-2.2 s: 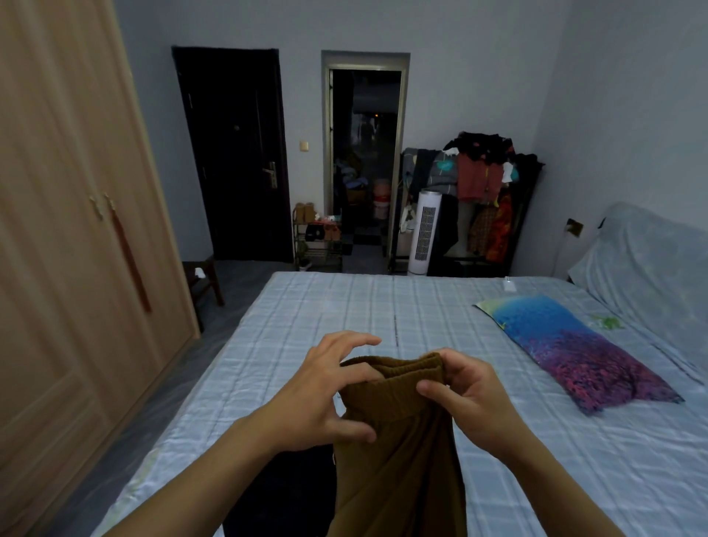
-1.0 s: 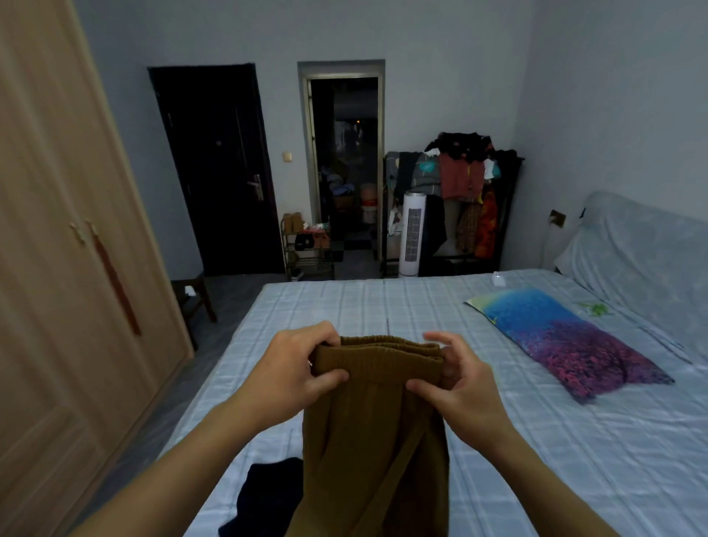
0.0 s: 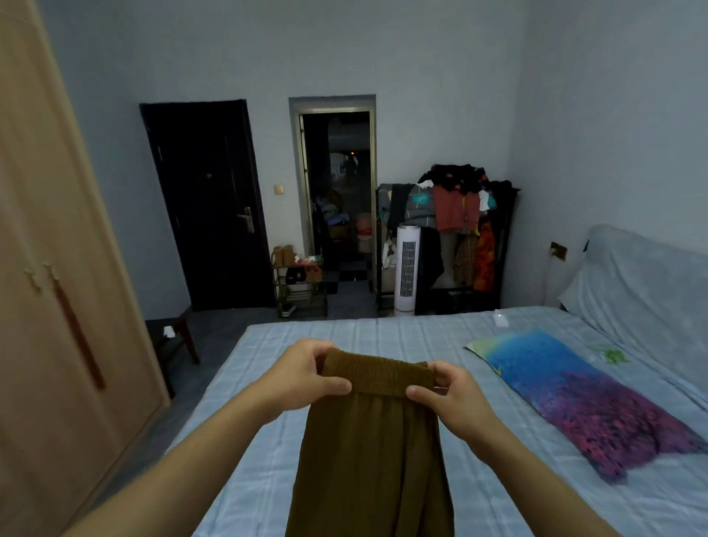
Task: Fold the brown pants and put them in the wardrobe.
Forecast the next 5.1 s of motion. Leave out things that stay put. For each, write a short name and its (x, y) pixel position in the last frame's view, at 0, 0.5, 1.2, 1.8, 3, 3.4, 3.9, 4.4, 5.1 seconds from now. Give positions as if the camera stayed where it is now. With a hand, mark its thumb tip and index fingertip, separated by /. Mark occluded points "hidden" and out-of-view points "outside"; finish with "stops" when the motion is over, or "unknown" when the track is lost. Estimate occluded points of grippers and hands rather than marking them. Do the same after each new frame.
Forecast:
brown pants: (371, 465) (347, 303) (385, 476) (379, 465) outside (378, 527) outside outside outside
left hand: (351, 385)/(347, 377) (328, 132)/(322, 119) (358, 293)/(350, 275) (328, 271)/(324, 233) (332, 502)/(332, 471) (337, 376)/(337, 363) (364, 417)/(362, 408) (372, 460)/(369, 454) (370, 488)/(365, 473)
right hand: (407, 390)/(407, 378) (397, 140)/(401, 128) (448, 285)/(451, 273) (483, 265)/(471, 243) (485, 463)/(461, 430) (405, 376)/(402, 367) (402, 414)/(403, 415) (406, 461)/(409, 465) (397, 480)/(406, 458)

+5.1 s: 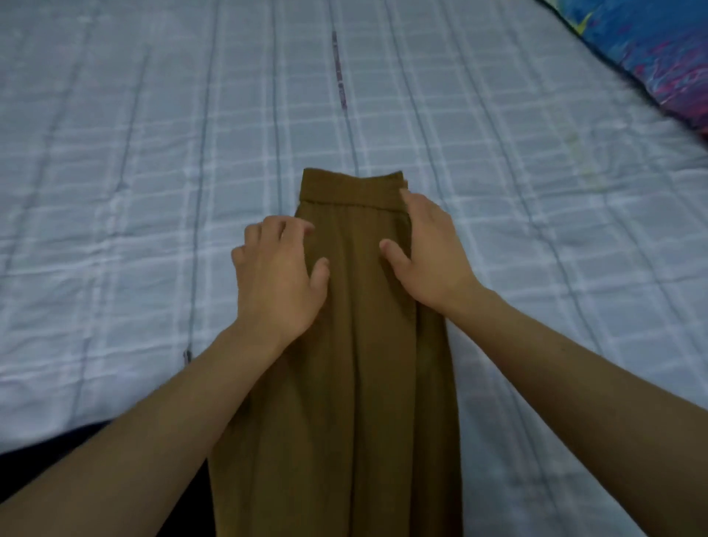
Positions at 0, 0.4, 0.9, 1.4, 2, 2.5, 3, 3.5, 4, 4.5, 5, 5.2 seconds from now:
brown pants: (348, 399) (353, 422) (353, 422) (353, 422) (354, 473) (362, 533) outside outside outside outside outside outside
left hand: (321, 261)/(309, 232) outside outside outside outside outside outside outside outside outside outside outside
right hand: (382, 238)/(403, 192) (375, 519)/(375, 437) outside outside outside outside outside outside outside outside outside outside

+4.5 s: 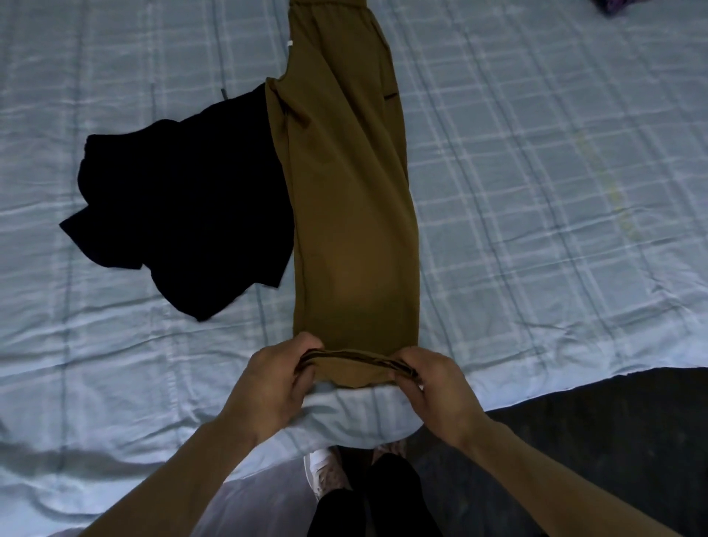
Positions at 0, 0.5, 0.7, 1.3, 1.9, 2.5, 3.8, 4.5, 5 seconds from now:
brown pants: (351, 205) (350, 188) (353, 166) (354, 93) (344, 50) (339, 78) (333, 87) (333, 87) (335, 67)
left hand: (312, 367)/(324, 356) (313, 324)/(312, 317) (315, 260)/(317, 254) (311, 55)/(311, 56) outside outside (318, 57)/(315, 43) (299, 158)/(313, 113) (294, 122)/(305, 108)
right hand: (395, 372)/(390, 370) (403, 323)/(409, 333) (414, 261)/(415, 267) (413, 81)/(417, 94) outside outside (339, 64)/(343, 42) (363, 161)/(356, 118) (396, 128)/(376, 120)

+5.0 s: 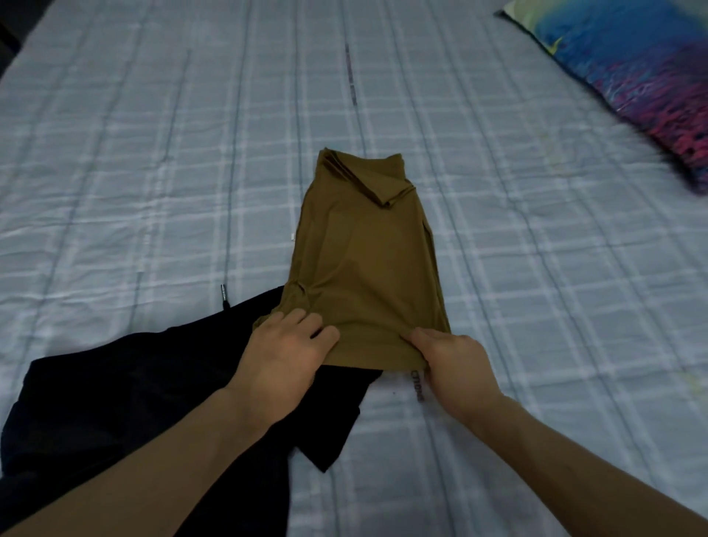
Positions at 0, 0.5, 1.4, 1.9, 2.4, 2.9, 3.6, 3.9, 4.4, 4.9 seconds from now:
brown pants: (362, 271) (420, 381) hidden hidden outside outside outside outside stops
left hand: (302, 364)/(318, 351) outside unknown
right hand: (439, 369)/(411, 350) (531, 475)/(483, 458) unknown

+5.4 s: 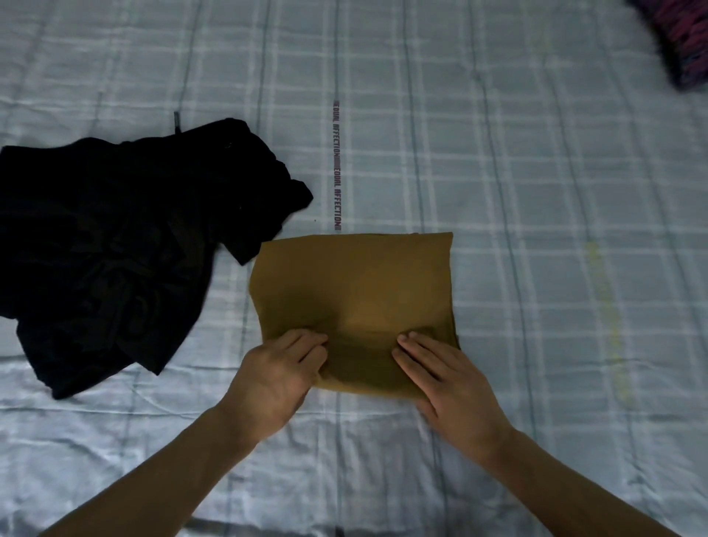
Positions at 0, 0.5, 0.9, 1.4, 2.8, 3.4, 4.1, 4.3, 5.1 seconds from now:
brown pants: (356, 312) (325, 330) hidden hidden hidden hidden hidden hidden hidden
left hand: (301, 382)/(316, 367) (224, 326)/(229, 293) unknown
right hand: (418, 401)/(398, 355) (448, 312)/(428, 277) unknown

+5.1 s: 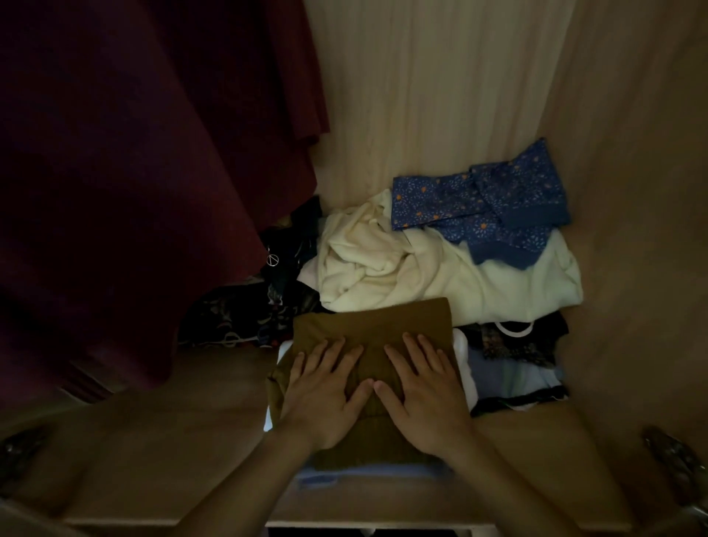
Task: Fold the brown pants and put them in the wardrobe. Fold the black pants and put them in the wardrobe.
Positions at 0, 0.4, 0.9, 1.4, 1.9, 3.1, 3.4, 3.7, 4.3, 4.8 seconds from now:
left hand: (368, 379)/(359, 341) (358, 386)/(341, 342) outside unknown
right hand: (381, 380)/(387, 342) (385, 380)/(408, 339) outside unknown

